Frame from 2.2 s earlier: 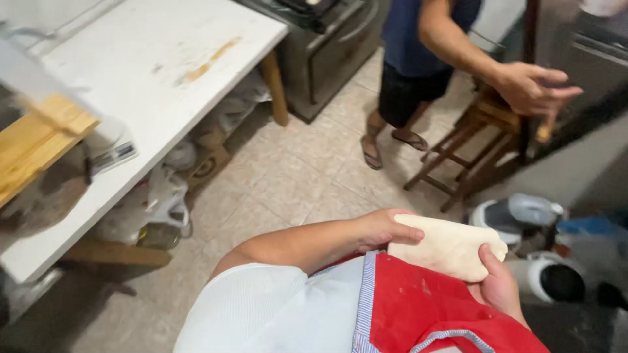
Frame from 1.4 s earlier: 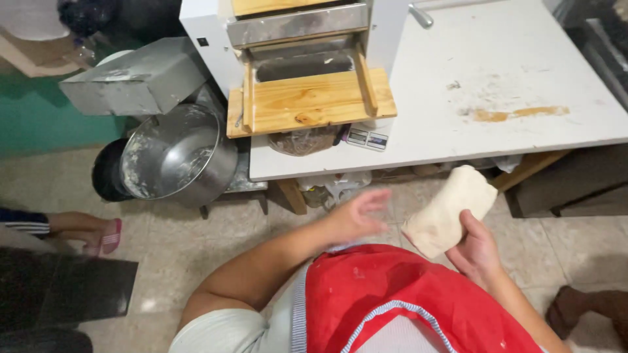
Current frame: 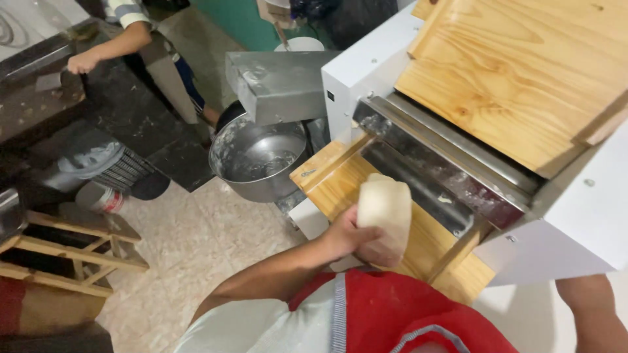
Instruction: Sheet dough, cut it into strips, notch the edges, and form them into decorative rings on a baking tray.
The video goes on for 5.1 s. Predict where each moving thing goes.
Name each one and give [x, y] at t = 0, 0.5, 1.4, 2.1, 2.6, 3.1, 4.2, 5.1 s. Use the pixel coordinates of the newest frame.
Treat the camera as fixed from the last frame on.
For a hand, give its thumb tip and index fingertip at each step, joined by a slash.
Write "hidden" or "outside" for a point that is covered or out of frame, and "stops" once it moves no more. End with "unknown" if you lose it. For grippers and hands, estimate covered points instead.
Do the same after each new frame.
flat piece of dough: [384, 220] [449, 245] [492, 97] [396, 194] [376, 205] [373, 198] [431, 136] [409, 194]
metal sheeter lever handle: hidden hidden hidden [573, 275] [585, 255] hidden hidden [579, 255]
left hand: [381, 231]/[380, 208] [414, 256]/[433, 216] [347, 124]/[349, 109] [384, 204]/[390, 198] [354, 215]/[351, 206] [362, 187]/[375, 166] [394, 175]/[390, 169] [380, 199]/[382, 195]
right hand: [580, 264]/[586, 246] [435, 262]/[461, 247] [511, 98]/[582, 91] [543, 261]/[588, 271] [585, 279]/[577, 269] [573, 273]/[578, 275] [570, 281]/[573, 284] [570, 280]/[576, 269]

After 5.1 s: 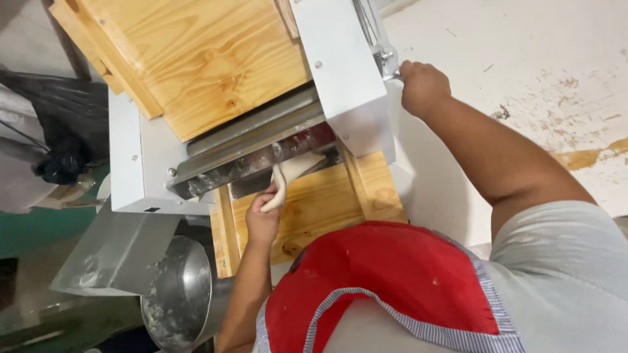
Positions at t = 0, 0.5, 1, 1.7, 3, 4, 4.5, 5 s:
flat piece of dough: [289, 175] [269, 233] [192, 171] [157, 69] [277, 190] [282, 223] [295, 235] [266, 213]
metal sheeter lever handle: [396, 75] [402, 67] [404, 75] [405, 72] hidden [423, 89] stops
left hand: [282, 202]/[278, 200] [246, 226]/[234, 204] [169, 170]/[148, 140] [129, 62]/[124, 17] [266, 214]/[265, 196] [288, 261]/[287, 250] [290, 255]/[292, 253] [257, 224]/[248, 200]
right hand: [415, 91]/[409, 81] [424, 84]/[410, 72] [430, 94]/[413, 72] [434, 93]/[415, 69] [442, 84]/[428, 71] [159, 211]/[113, 192] [164, 219]/[118, 192] [337, 267]/[339, 266]

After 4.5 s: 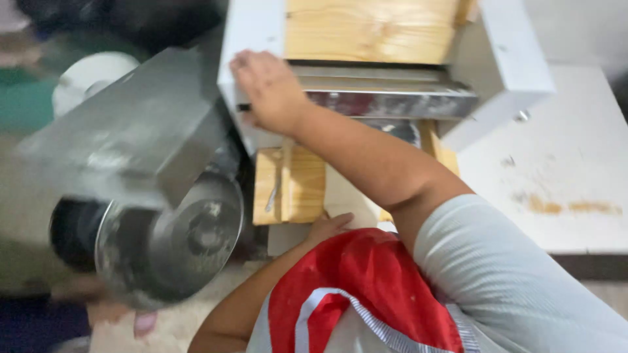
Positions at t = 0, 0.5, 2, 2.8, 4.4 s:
flat piece of dough: [348, 199] [369, 158] [539, 207] stops
left hand: [351, 214]/[336, 217] [364, 164]/[355, 139] [516, 215]/[495, 209] [450, 193]/[448, 187] [468, 327]/[500, 334]
right hand: [245, 124]/[233, 64] [418, 231]/[413, 232] [555, 208]/[575, 197] [517, 201]/[535, 185] outside

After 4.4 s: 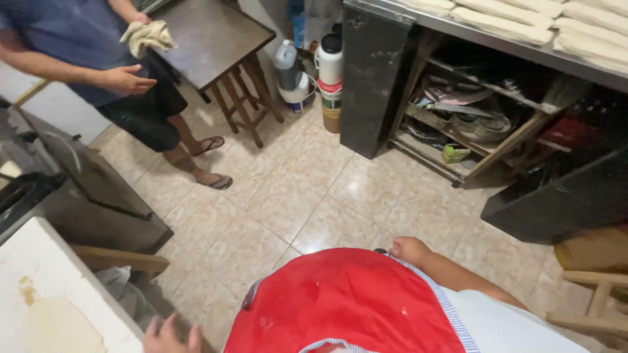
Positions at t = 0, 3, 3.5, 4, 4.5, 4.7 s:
small knife: hidden hidden hidden hidden [506, 12] [456, 16]
left hand: [208, 311]/[190, 297] [375, 164]/[375, 168] [368, 161]/[364, 166] [312, 154]/[310, 158] [339, 69]/[341, 68] [338, 31]/[341, 28]

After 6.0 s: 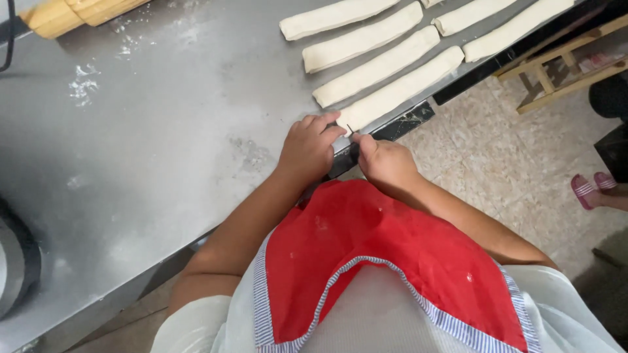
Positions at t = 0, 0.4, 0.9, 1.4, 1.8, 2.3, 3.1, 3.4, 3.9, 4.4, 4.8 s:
small knife: [351, 131] [361, 131] [376, 130] [391, 118] [403, 114] [418, 107] [438, 86] [440, 80] [465, 68] [475, 78] [492, 57]
left hand: [328, 142]/[342, 133] [326, 142]/[340, 134] [328, 139]/[338, 134] [357, 144]/[372, 123] [374, 140]/[389, 106] [391, 125]/[401, 102] [413, 109]/[422, 87] [426, 105]/[428, 84] [446, 103]/[445, 74] [474, 90]/[473, 62] [494, 82]/[485, 59]
right hand: [360, 157]/[359, 140] [369, 152]/[370, 136] [387, 152]/[388, 137] [399, 135]/[401, 124] [412, 126]/[416, 126] [426, 120]/[428, 114] [444, 102]/[446, 96] [443, 99]/[447, 88] [468, 95]/[473, 82] [486, 89]/[486, 86] [496, 82]/[499, 75]

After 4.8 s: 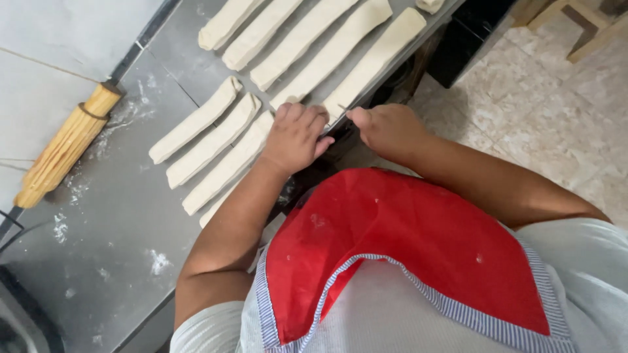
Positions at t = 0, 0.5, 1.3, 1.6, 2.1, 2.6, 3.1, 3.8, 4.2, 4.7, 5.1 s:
small knife: [344, 109] [360, 100] [386, 85] [393, 84] [408, 50] [440, 19] [455, 11] outside outside outside outside
left hand: [337, 144]/[328, 120] [348, 136]/[338, 108] [367, 118]/[365, 74] [378, 108]/[367, 75] [395, 85]/[381, 55] [418, 55]/[406, 25] [451, 28]/outside outside outside outside outside
right hand: [358, 132]/[362, 123] [377, 119]/[374, 107] [397, 99]/[393, 84] [405, 89]/[407, 88] [427, 69]/[424, 59] [454, 43]/[448, 30] [476, 28]/[478, 22] outside outside outside outside

